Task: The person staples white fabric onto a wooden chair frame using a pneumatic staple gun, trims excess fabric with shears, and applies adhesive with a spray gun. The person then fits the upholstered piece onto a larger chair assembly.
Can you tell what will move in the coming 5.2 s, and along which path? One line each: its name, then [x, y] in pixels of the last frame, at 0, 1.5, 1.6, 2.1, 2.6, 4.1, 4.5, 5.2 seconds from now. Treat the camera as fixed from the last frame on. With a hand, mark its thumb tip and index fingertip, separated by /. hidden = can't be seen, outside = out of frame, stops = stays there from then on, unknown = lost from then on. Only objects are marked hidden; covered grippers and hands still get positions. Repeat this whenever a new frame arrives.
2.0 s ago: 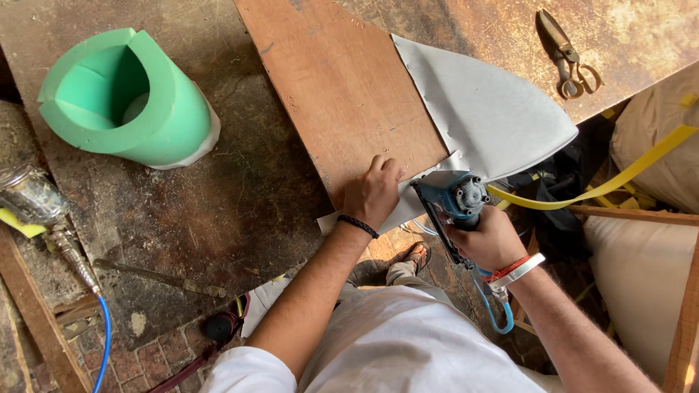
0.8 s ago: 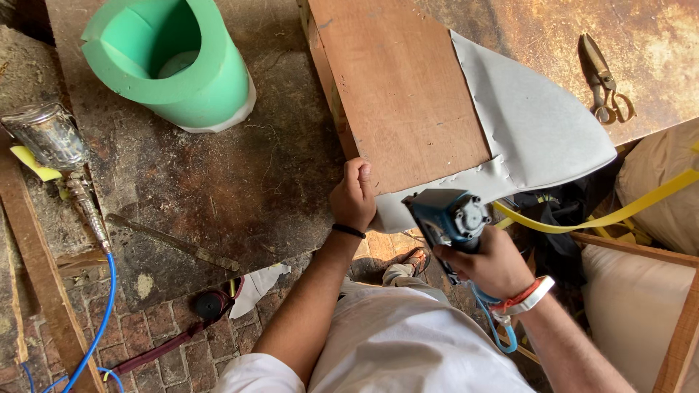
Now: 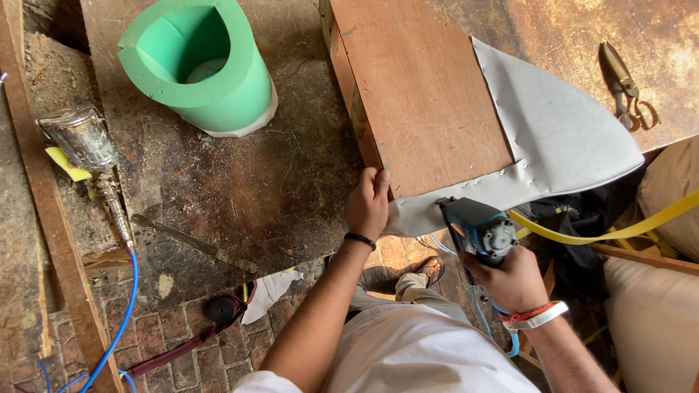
blue pneumatic staple gun: [481, 235] [413, 331] [409, 337] [386, 331] [392, 293] [386, 295] [383, 291] [400, 311]
left hand: [385, 174]/[380, 178] [392, 263]/[395, 233] [411, 264]/[427, 244] [408, 251]/[415, 248] [387, 252]/[415, 238] [359, 223]/[372, 208] [367, 233]/[380, 217] [394, 247]/[410, 235]
right hand: [464, 256]/[475, 269] [395, 367]/[421, 326] [392, 373]/[423, 330] [363, 363]/[405, 321] [370, 319]/[405, 284] [368, 319]/[403, 292] [368, 322]/[401, 292] [379, 336]/[419, 311]

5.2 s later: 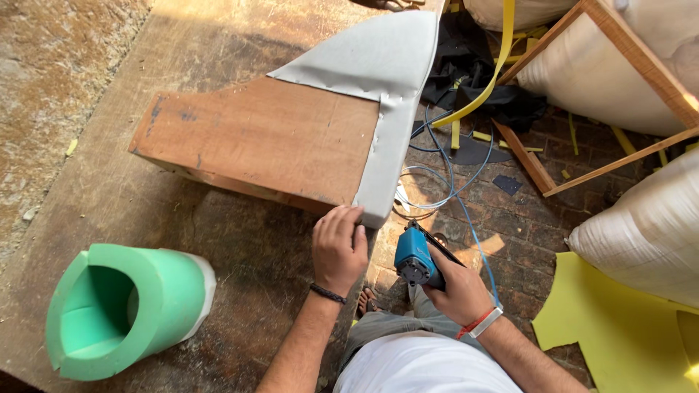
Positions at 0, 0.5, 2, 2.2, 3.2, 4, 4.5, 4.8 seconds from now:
blue pneumatic staple gun: [418, 257] [489, 187] outside outside outside outside outside hidden
wooden chair frame piece partly covered in white fabric: [311, 131] [311, 131] [283, 118] [277, 132] [263, 117] [275, 93] [264, 108] [249, 126]
left hand: [361, 226]/[358, 207] [413, 162]/[399, 116] [404, 46]/[380, 15] [393, 36]/[360, 22] [363, 65]/[305, 71] [291, 41]/[256, 47] [265, 96]/[233, 100] [256, 164]/[227, 153]
right hand: [427, 288]/[427, 241] [471, 228]/[477, 217] outside outside outside/[320, 24] [358, 12]/outside [353, 9]/outside [346, 24]/[288, 1]

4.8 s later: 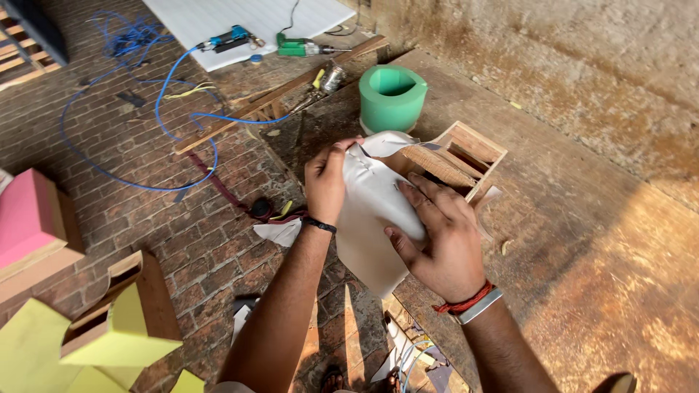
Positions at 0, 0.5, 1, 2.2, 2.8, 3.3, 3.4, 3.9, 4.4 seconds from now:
wooden chair frame piece partly covered in white fabric: [410, 191] [397, 176] [408, 171] [396, 192] [366, 215] [391, 236] [394, 234] [375, 224] [331, 255]
left hand: [338, 145]/[358, 140] [309, 139]/[328, 135] [376, 162]/[387, 162] [338, 223]/[356, 212] [251, 288]/[281, 281] [242, 265]/[272, 267] [245, 260]/[271, 266] [260, 276]/[242, 244] [238, 295]/[195, 245]
right hand: [392, 230]/[405, 184] [374, 217]/[379, 181] [371, 220]/[381, 186] [348, 277]/[347, 248] [409, 233]/[415, 202] [415, 252]/[436, 220] [414, 252]/[436, 221] [389, 228]/[394, 215] [377, 248]/[375, 237]

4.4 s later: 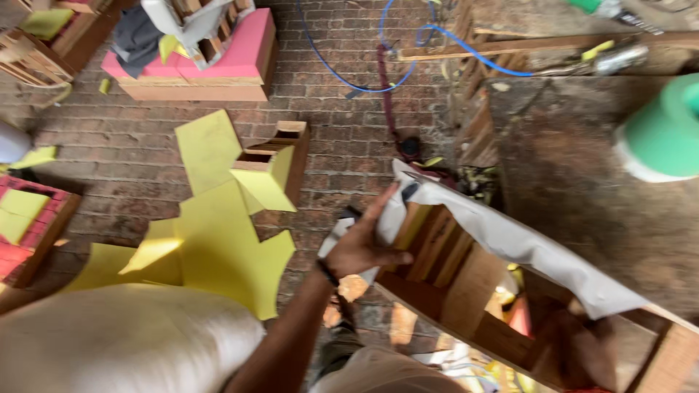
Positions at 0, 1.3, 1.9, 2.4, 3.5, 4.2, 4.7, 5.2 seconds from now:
wooden chair frame piece partly covered in white fabric: [513, 284] [278, 89] [277, 39] [276, 32] [271, 45] stops
left hand: [403, 256]/[397, 183] [209, 101]/[168, 72] [220, 58]/[191, 61] [254, 51]/[234, 65] [279, 56]/[267, 72] [274, 56]/[258, 68] [287, 80]/[286, 86] [292, 88]/[292, 92]
right hand: [560, 308]/[561, 290] [296, 106]/[298, 106] [289, 51]/[288, 51] [283, 42]/[281, 45] [263, 47]/[271, 48] [258, 45]/[264, 45] [267, 65]/[255, 45] [268, 64]/[256, 45]

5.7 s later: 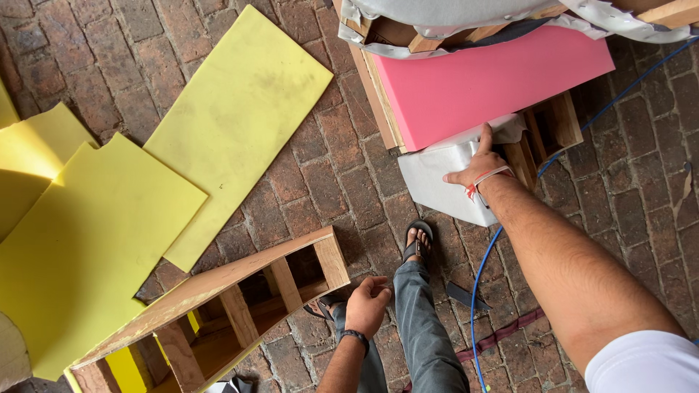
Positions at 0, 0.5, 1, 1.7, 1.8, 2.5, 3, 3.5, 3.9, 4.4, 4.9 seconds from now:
wooden chair frame piece partly covered in white fabric: [484, 162] [489, 160] [494, 159] [500, 158] [500, 158] [500, 158] [507, 154] [504, 153] [507, 150] [505, 152] [490, 155]
left hand: [386, 291]/[384, 281] [393, 286]/[392, 277] [406, 274]/[404, 266] [409, 289]/[407, 281] [410, 288]/[408, 280] [420, 282]/[418, 274] [441, 273]/[439, 265] [475, 244]/[447, 228] [469, 240]/[453, 233] [474, 241]/[464, 230] [443, 256]/[438, 246]
right hand: [446, 179]/[492, 123] [445, 185]/[486, 125] [441, 190]/[481, 128] [436, 193]/[476, 133] [436, 193]/[476, 133] [434, 196]/[472, 136] [434, 199]/[470, 138] [431, 202]/[464, 140] [429, 203]/[459, 140] [431, 196]/[465, 134] [441, 189]/[477, 124]

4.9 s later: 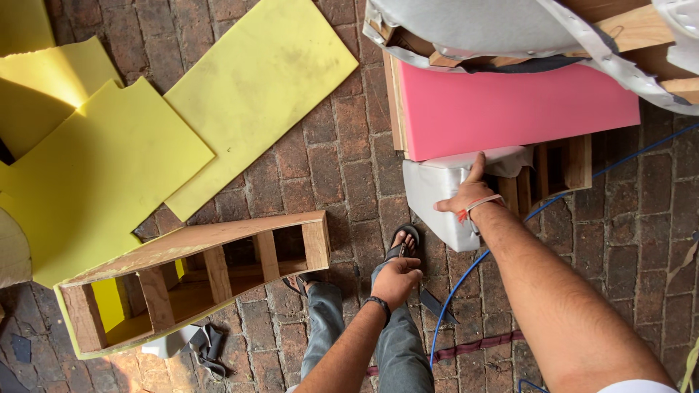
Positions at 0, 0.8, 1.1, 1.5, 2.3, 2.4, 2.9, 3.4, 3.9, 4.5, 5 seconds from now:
wooden chair frame piece partly covered in white fabric: [489, 188] [480, 190] [480, 189] [507, 189] [507, 189] [507, 189] [507, 189] [507, 189] [507, 189] [507, 190] [512, 256]
left hand: [420, 272]/[418, 261] [339, 276]/[340, 266] [351, 282]/[352, 272] [329, 274]/[334, 261] [315, 334]/[310, 300] [305, 332]/[302, 297] [214, 340]/[222, 302] [190, 339]/[202, 307] [274, 325]/[284, 304] [291, 343]/[290, 326] [301, 314]/[302, 298]
right hand: [435, 207]/[488, 152] [439, 202]/[495, 150] [436, 197]/[487, 153] [422, 236]/[444, 215] [483, 271]/[476, 253] [495, 260]/[488, 243] [435, 292]/[436, 271] [406, 341]/[419, 307] [442, 287]/[452, 282] [410, 213]/[445, 199] [516, 293]/[525, 289]

